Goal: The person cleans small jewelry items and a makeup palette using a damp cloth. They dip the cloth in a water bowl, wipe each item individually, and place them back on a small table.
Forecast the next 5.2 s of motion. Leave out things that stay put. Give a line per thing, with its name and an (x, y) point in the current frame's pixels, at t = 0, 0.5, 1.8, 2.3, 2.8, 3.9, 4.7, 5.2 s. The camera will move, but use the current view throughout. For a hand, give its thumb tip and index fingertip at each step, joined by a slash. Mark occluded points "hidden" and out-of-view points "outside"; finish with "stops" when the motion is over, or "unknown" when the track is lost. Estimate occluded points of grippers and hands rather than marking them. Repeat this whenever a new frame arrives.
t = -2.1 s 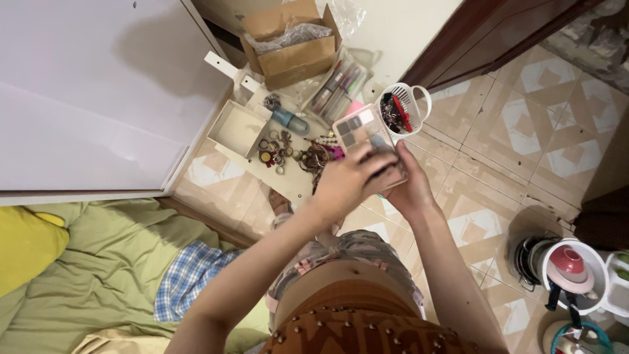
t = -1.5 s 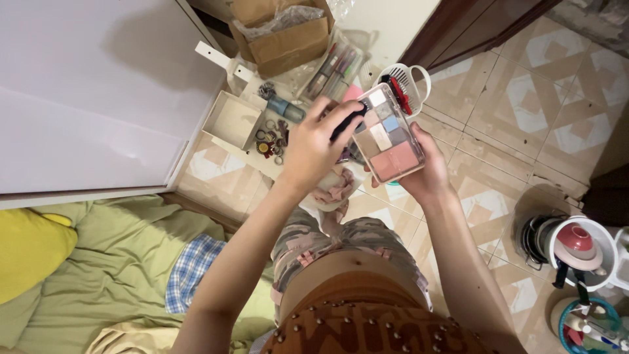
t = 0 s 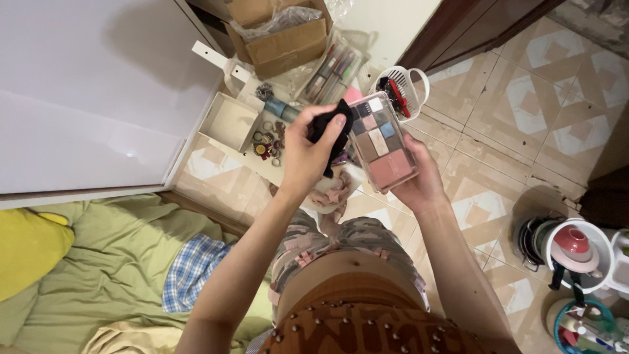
clear makeup palette: (380, 143) (393, 121) (385, 124) (382, 128) (359, 158) (376, 160) (376, 147) (401, 124)
black cloth: (332, 131) (354, 165) (359, 181) (353, 163) (343, 118) (333, 132) (334, 136) (359, 161)
left hand: (340, 120)/(338, 111) (367, 164)/(363, 155) (388, 178)/(382, 164) (378, 166)/(377, 151) (356, 116)/(354, 102) (343, 126)/(347, 115) (339, 127)/(336, 108) (367, 157)/(367, 138)
right hand: (409, 138)/(386, 126) (423, 120)/(391, 119) (423, 133)/(382, 122) (425, 132)/(378, 125) (400, 140)/(364, 142) (407, 149)/(382, 153) (410, 140)/(364, 139) (435, 130)/(398, 115)

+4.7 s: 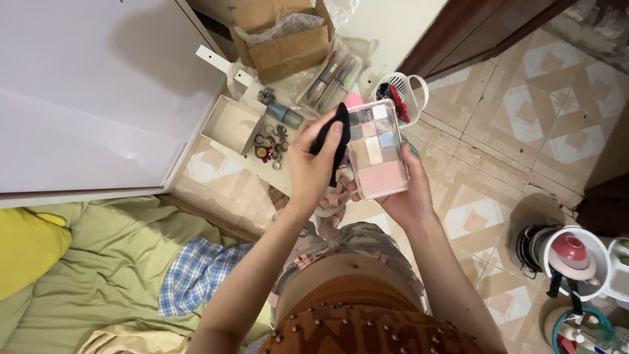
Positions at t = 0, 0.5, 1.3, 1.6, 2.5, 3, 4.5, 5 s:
clear makeup palette: (375, 149) (400, 127) (385, 145) (382, 161) (388, 145) (377, 167) (387, 150) (378, 159)
black cloth: (334, 138) (357, 167) (330, 155) (330, 155) (336, 145) (334, 147) (288, 162) (275, 168)
left hand: (339, 129)/(336, 110) (367, 159)/(366, 140) (342, 151)/(352, 137) (343, 152)/(353, 140) (343, 139)/(344, 116) (344, 136)/(347, 124) (289, 126)/(297, 118) (276, 167)/(273, 152)
right hand: (409, 142)/(364, 141) (433, 132)/(397, 118) (405, 139)/(397, 124) (409, 150)/(396, 138) (440, 138)/(426, 132) (399, 144)/(382, 138) (416, 138)/(399, 134) (404, 146)/(390, 145)

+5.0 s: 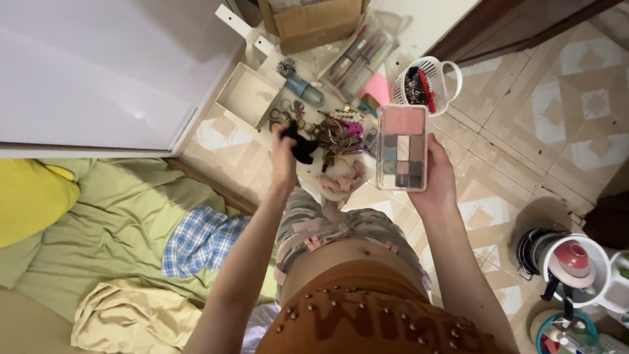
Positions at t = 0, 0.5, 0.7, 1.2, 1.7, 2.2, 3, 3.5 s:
clear makeup palette: (402, 148) (401, 154) (406, 154) (420, 159) (419, 161) (414, 156) (407, 153) (408, 150)
black cloth: (298, 144) (306, 154) stops
pale pink cloth: (342, 174) (342, 174) (342, 174) (349, 174) (360, 169) (359, 139) (404, 123) (429, 161)
left hand: (291, 142)/(290, 126) (300, 172)/(306, 149) (296, 161)/(302, 138) (337, 186)/(348, 163) (358, 173)/(355, 165) (357, 117)/(367, 114) (399, 142)/(410, 112) (419, 179)/(450, 165)
right hand: (432, 137)/(417, 134) (430, 145)/(414, 138) (437, 145)/(422, 141) (451, 152)/(438, 146) (449, 154)/(435, 148) (447, 147)/(427, 138) (442, 146)/(417, 135) (447, 141)/(422, 143)

